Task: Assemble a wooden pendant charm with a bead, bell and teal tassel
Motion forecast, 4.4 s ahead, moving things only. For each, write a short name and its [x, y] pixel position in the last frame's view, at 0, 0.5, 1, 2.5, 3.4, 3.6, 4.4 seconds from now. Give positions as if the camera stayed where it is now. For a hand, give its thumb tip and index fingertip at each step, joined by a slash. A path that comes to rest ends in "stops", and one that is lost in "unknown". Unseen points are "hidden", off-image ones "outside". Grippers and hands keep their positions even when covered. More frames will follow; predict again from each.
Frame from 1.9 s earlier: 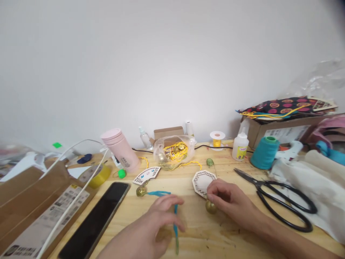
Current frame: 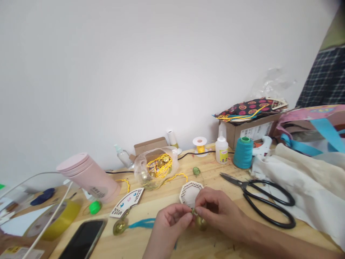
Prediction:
teal tassel with green bead: [176, 244] [177, 244] hidden hidden hidden [188, 233] [179, 228]
round brass bell: [201, 222] [201, 224] [202, 226] hidden [206, 232] [204, 230] [198, 223]
left hand: [195, 214]/[193, 213] [197, 214]/[192, 212] [195, 214]/[195, 216] [198, 215]/[196, 221] [195, 213]/[194, 219] [194, 216]/[192, 221] [195, 223]/[195, 222]
right hand: [197, 209]/[197, 215] [196, 211]/[198, 216] [198, 213]/[199, 218] [200, 219]/[197, 218] [208, 205]/[204, 208] unknown

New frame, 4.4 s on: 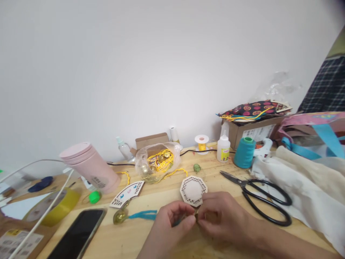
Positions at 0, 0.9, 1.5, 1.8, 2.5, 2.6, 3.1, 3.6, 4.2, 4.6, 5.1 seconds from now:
teal tassel with green bead: [179, 220] [180, 217] [176, 214] [178, 214] [182, 211] [181, 210] [186, 200] [193, 199] [192, 218] [194, 219] [200, 193]
octagonal wooden pendant: [194, 191] [194, 191] [194, 191] [194, 191] [194, 191] [194, 191] [196, 189] [201, 189] stops
round brass bell: [198, 217] [201, 220] [197, 219] [198, 219] [199, 219] [198, 219] [213, 211] [218, 204] [217, 200] [215, 205] [214, 204]
left hand: [195, 216]/[195, 215] [201, 209]/[203, 220] [194, 206]/[193, 215] [194, 208]/[193, 215] [194, 209]/[192, 208] [195, 207]/[193, 206] [200, 195]/[202, 190] [204, 194]/[206, 187] [199, 190]/[194, 179] [202, 192]/[204, 198] [202, 194]/[206, 210]
right hand: [204, 219]/[201, 224] [196, 206]/[200, 213] [196, 207]/[199, 214] [198, 209]/[199, 213] [197, 207]/[199, 211] [195, 204]/[199, 208] [200, 205]/[201, 197] [208, 195]/[209, 200] [205, 191]/[209, 199] [203, 194]/[205, 200] [204, 192]/[205, 199]

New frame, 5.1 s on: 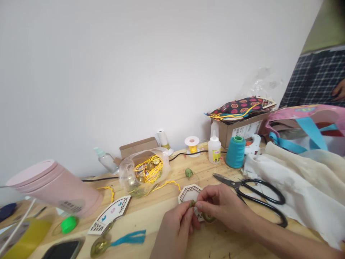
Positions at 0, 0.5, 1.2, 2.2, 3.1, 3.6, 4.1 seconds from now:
round brass bell: [209, 216] [207, 217] [206, 216] [206, 222] [207, 221] [210, 226] [211, 227]
left hand: [194, 206]/[200, 225] [192, 205]/[198, 219] [189, 207]/[197, 220] [190, 210]/[198, 220] [190, 211]/[199, 220] [190, 211]/[198, 220] [190, 209]/[195, 218]
right hand: [196, 204]/[198, 211] [195, 204]/[196, 211] [190, 204]/[194, 208] [190, 211]/[192, 210] [193, 209]/[198, 216] [197, 211]/[197, 216] [202, 214]/[199, 218]

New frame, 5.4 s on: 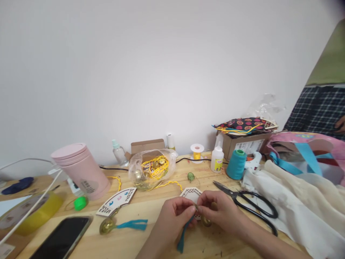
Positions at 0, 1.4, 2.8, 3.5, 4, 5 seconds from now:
teal tassel with green bead: [183, 236] [183, 237] [187, 235] [193, 236] [194, 238] [209, 228]
round brass bell: [207, 220] [204, 222] [206, 222] [205, 223] [205, 217] [197, 215]
right hand: [198, 208]/[197, 212] [202, 213]/[196, 214] [206, 214]/[199, 213] [203, 212]/[197, 213] [205, 215]/[199, 215] [202, 216]/[195, 220]

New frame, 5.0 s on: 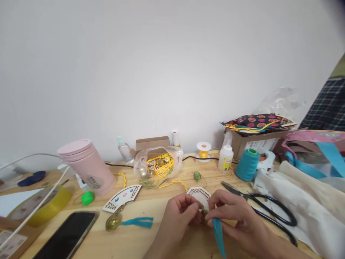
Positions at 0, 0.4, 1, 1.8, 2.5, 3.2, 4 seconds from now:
teal tassel with green bead: [218, 234] [217, 228] [210, 220] [221, 208] [224, 209] stops
round brass bell: [205, 217] [203, 217] [205, 222] [207, 227] [208, 227] [210, 227] [209, 224]
left hand: [201, 204]/[201, 208] [200, 204]/[199, 208] [205, 209]/[205, 214] [205, 212]/[205, 217] [204, 217]/[203, 217] [209, 214]/[206, 213] [206, 211]/[203, 214]
right hand: [210, 219]/[203, 223] [208, 216]/[204, 222] [209, 213]/[203, 216] [209, 213]/[208, 218] stops

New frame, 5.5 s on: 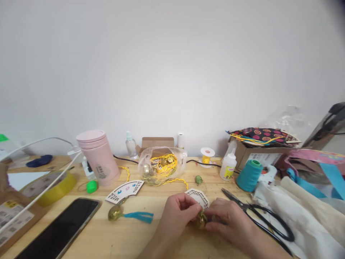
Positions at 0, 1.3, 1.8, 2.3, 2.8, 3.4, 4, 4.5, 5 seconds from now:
teal tassel with green bead: hidden hidden hidden [219, 222] [214, 217] [212, 222] [210, 228] [197, 231] [195, 230]
left hand: [205, 205]/[199, 209] [205, 205]/[203, 204] [206, 209]/[204, 206] [206, 210]/[206, 208] [203, 208]/[206, 210] [202, 212]/[209, 213] [202, 209]/[205, 209] [201, 213]/[204, 212] [200, 216]/[206, 219]
right hand: [205, 226]/[202, 225] [214, 216]/[207, 217] [209, 213]/[212, 220] [211, 209]/[215, 222] [209, 211]/[207, 219] [209, 212]/[205, 220] [205, 208]/[198, 213] [207, 216]/[206, 218] [207, 219]/[207, 221]

